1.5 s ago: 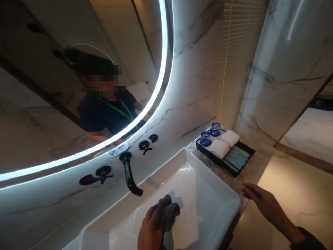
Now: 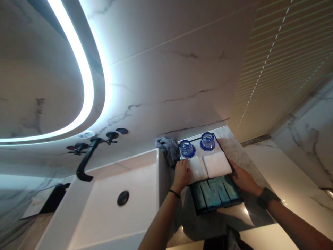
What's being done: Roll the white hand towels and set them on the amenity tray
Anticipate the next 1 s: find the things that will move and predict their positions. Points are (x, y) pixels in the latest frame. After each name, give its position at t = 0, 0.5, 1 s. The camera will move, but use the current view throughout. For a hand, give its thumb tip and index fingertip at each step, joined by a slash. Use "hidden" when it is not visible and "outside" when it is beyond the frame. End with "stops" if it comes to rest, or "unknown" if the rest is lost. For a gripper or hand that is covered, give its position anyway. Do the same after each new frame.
black amenity tray with towels and blue glasses: (209, 171) (210, 172) (215, 177)
right hand: (232, 174)/(228, 160) (235, 176)/(231, 162) (242, 182)/(238, 167)

